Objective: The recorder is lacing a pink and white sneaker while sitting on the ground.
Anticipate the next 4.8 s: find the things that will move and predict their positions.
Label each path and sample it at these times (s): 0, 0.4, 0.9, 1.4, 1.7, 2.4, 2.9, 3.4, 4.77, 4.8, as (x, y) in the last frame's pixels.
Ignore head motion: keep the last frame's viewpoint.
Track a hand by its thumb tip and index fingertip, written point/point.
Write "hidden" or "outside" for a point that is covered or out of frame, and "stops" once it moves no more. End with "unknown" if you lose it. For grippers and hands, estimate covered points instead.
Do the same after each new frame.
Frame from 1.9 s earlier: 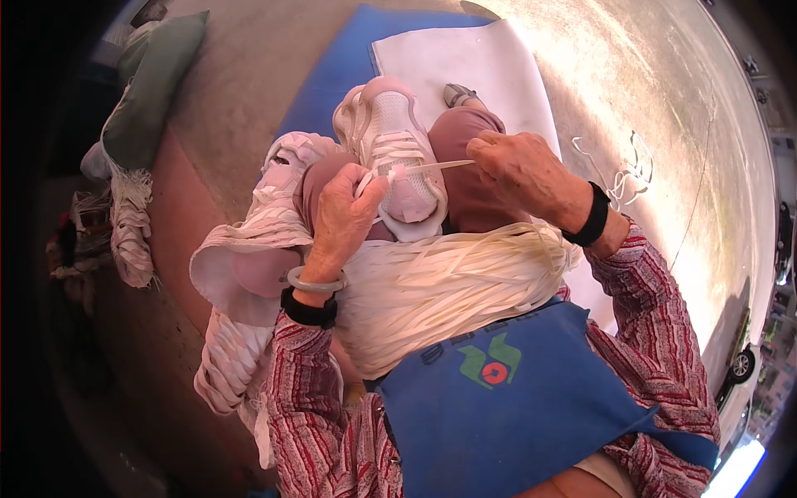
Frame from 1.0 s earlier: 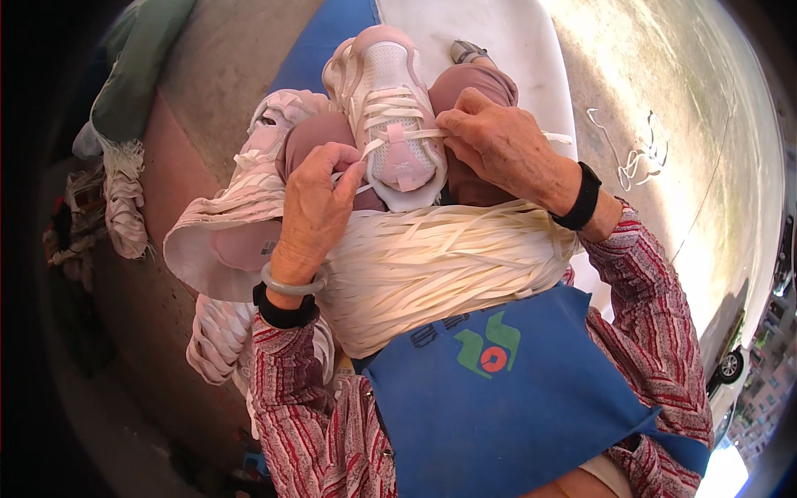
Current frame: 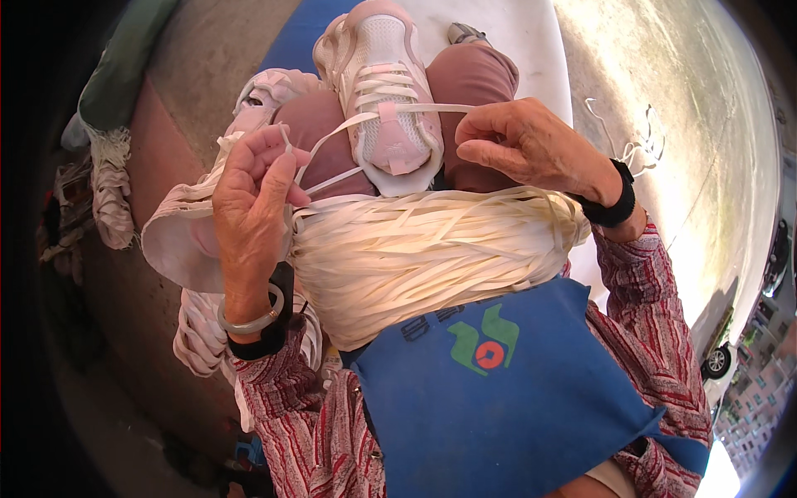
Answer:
flat white shoelace: (387, 102) (387, 101) (388, 100) (387, 102) (388, 101) (388, 91) (383, 87) (382, 85) (383, 101) (384, 100)
left hand: (287, 153)/(292, 137) (340, 152)/(344, 148) (339, 130)/(339, 128) (341, 125)/(343, 128) (346, 116)/(353, 128) (351, 133)/(346, 106) (345, 133)/(343, 107) (343, 124)/(343, 108) (338, 112)/(340, 103) (339, 112)/(341, 103)
right hand: (466, 147)/(473, 143) (452, 136)/(442, 132) (439, 115)/(433, 105) (432, 116)/(428, 110) (428, 114)/(428, 109) (448, 116)/(438, 99) (423, 123)/(425, 111) (373, 135)/(382, 123) (486, 324)/(484, 312) (485, 327)/(483, 315)

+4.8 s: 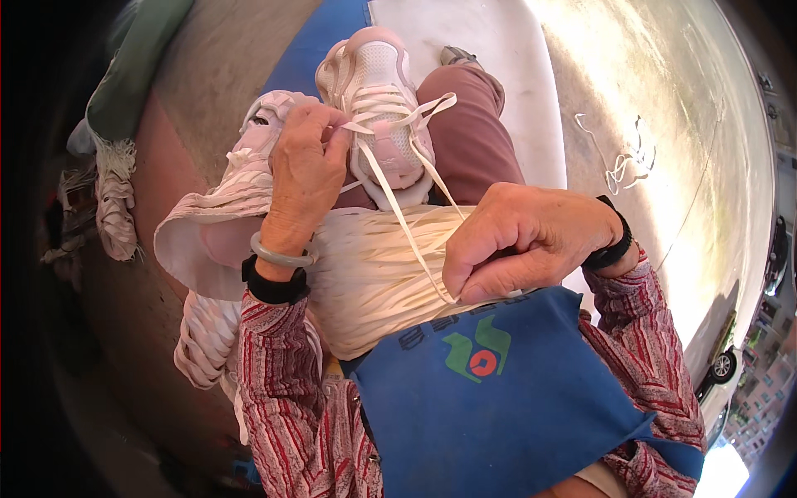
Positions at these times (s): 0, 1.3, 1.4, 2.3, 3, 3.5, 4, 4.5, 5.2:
left hand: (343, 129)/(345, 121) (385, 177)/(406, 191) (411, 175)/(424, 193) (396, 185)/(420, 205) (396, 211)/(416, 240) (374, 207)/(396, 233) (406, 226)/(414, 243) (421, 231)/(417, 233) (423, 232)/(418, 223)
right hand: (476, 316)/(475, 307) (420, 148)/(415, 137) (426, 111)/(424, 100) (437, 97)/(428, 96) (411, 82)/(411, 86) (450, 74)/(445, 76) (414, 207)/(420, 204) (413, 204)/(422, 206) (401, 211)/(414, 209)

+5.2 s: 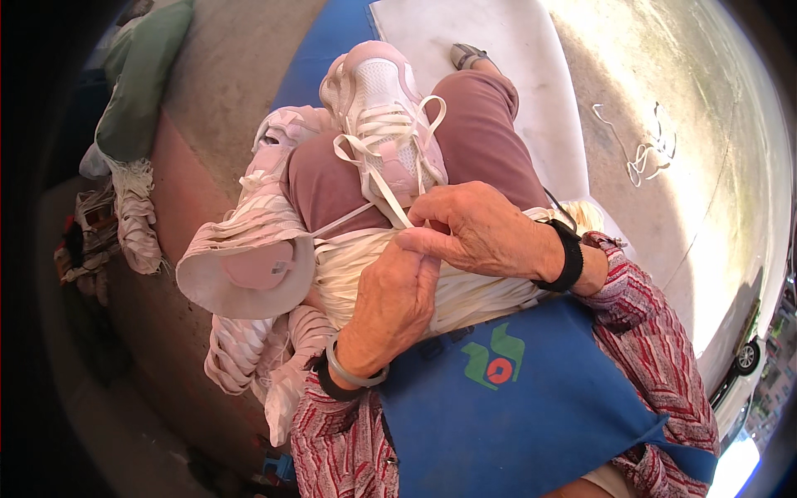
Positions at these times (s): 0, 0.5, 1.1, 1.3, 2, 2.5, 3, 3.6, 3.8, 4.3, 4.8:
pink and white sneaker upper: (390, 127) (390, 136) (383, 145) (387, 142) (392, 133) (394, 135) stops
flat white shoelace: (389, 132) (389, 146) (383, 154) (386, 151) (389, 144) stops
left hand: (437, 251)/(433, 241) (320, 229)/(339, 253) (197, 259)/(224, 289) (284, 247)/(291, 262) (335, 202)/(333, 194) (334, 177)/(334, 181) (330, 165)/(330, 165) (361, 180)/(354, 172) (359, 180)/(351, 187) (329, 175)/(333, 169) (343, 181)/(347, 169)
right hand: (415, 233)/(428, 228) (455, 194)/(457, 182) (486, 181)/(487, 170) (499, 167)/(499, 156) (504, 154)/(501, 142) (497, 182)/(488, 175) (469, 180)/(463, 170) (437, 156)/(431, 143) (446, 147)/(435, 135) (467, 165)/(459, 147) (463, 163)/(460, 153)

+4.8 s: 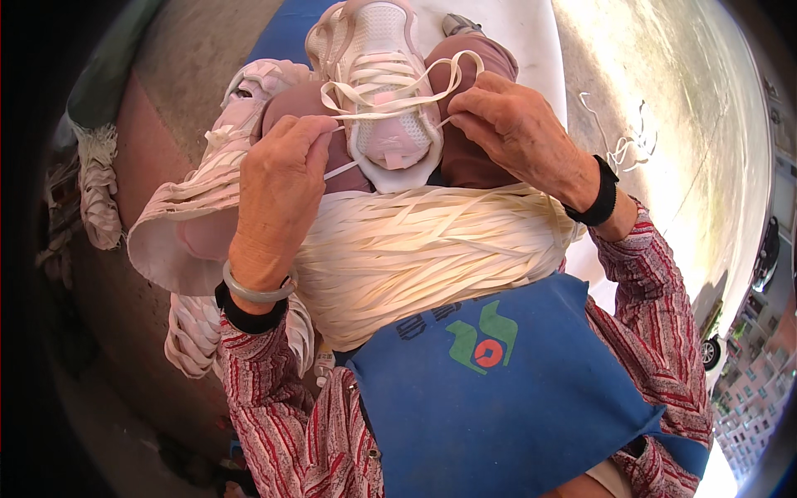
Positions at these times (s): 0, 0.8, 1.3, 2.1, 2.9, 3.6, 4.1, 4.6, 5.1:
flat white shoelace: (385, 93) (391, 87) (392, 84) (387, 82) (376, 80) (385, 73) (386, 89) (395, 76) (385, 78)
left hand: (322, 133)/(328, 120) (341, 126)/(344, 120) (339, 122)/(346, 112) (344, 122)/(344, 112) (354, 143)/(340, 113) (343, 127)/(342, 104) (332, 87)/(333, 74) (356, 60)/(354, 49) (362, 32)/(350, 25)
right hand: (460, 123)/(457, 113) (445, 118)/(442, 109) (442, 119)/(445, 112) (431, 141)/(425, 124) (389, 59)/(402, 38) (370, 137)/(377, 126) (438, 94)/(441, 102) (397, 16)/(394, 15) (407, 102)/(421, 87)

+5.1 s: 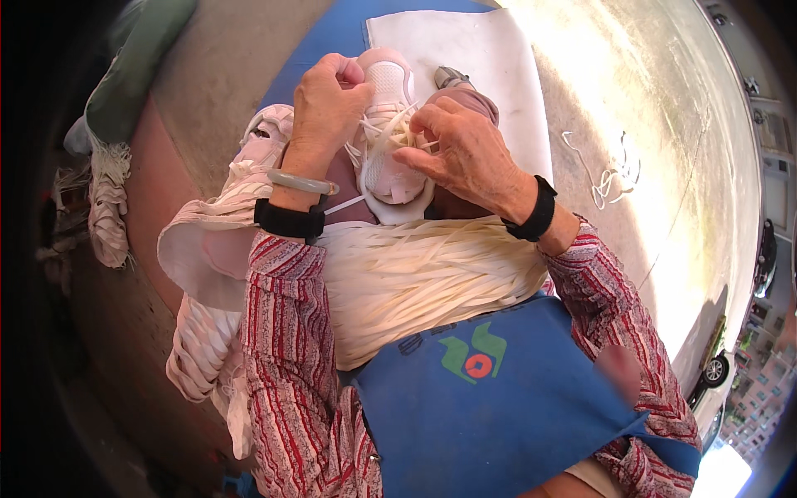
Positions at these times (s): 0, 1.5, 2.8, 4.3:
pink and white sneaker upper: (391, 137) (390, 125) (391, 135) (316, 307)
flat white shoelace: (389, 129) (390, 122) (365, 137) (281, 287)
stack of laced sneaker uppers: (230, 205) (230, 205) (230, 205) (254, 196)
left hand: (370, 89)/(359, 82) (411, 198)/(408, 191) (409, 209)/(403, 217) (205, 227)/(206, 214)
right hand: (406, 150)/(417, 137) (454, 131)/(449, 132) (432, 126)/(409, 122) (355, 288)/(319, 274)

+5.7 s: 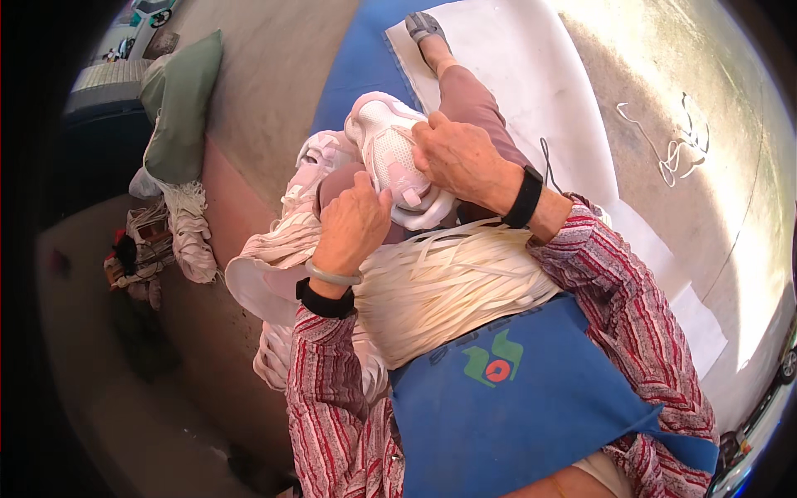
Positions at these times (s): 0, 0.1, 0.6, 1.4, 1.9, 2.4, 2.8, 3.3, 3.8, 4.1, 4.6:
stack of unlaced sneaker uppers: (396, 159) (399, 157) (397, 157) (388, 146) (395, 131) (395, 146) (399, 148) (404, 154) stops
bundle of cream shoelaces: (451, 284) (451, 284) (451, 284) (451, 284) (451, 284) (451, 284) (451, 284) (451, 284) (451, 284) (451, 284) (477, 253)
left hand: (381, 194)/(364, 184) (375, 189)/(363, 179) (372, 205)/(358, 197) (358, 117)/(362, 121) (326, 91)/(317, 92) (373, 147)/(346, 137) (411, 190)/(374, 155) (403, 188)/(365, 152) (410, 221)/(407, 190) (534, 249)/(538, 198) (510, 259)/(518, 226)
right hand: (422, 154)/(429, 142) (420, 155)/(429, 145) (421, 188)/(418, 152) (426, 215)/(416, 183) (427, 203)/(421, 178) (429, 193)/(418, 150) (435, 181)/(423, 146) (456, 148)/(453, 141) (527, 122)/(527, 100) (681, 44)/(661, 36) (597, 196)/(592, 184)

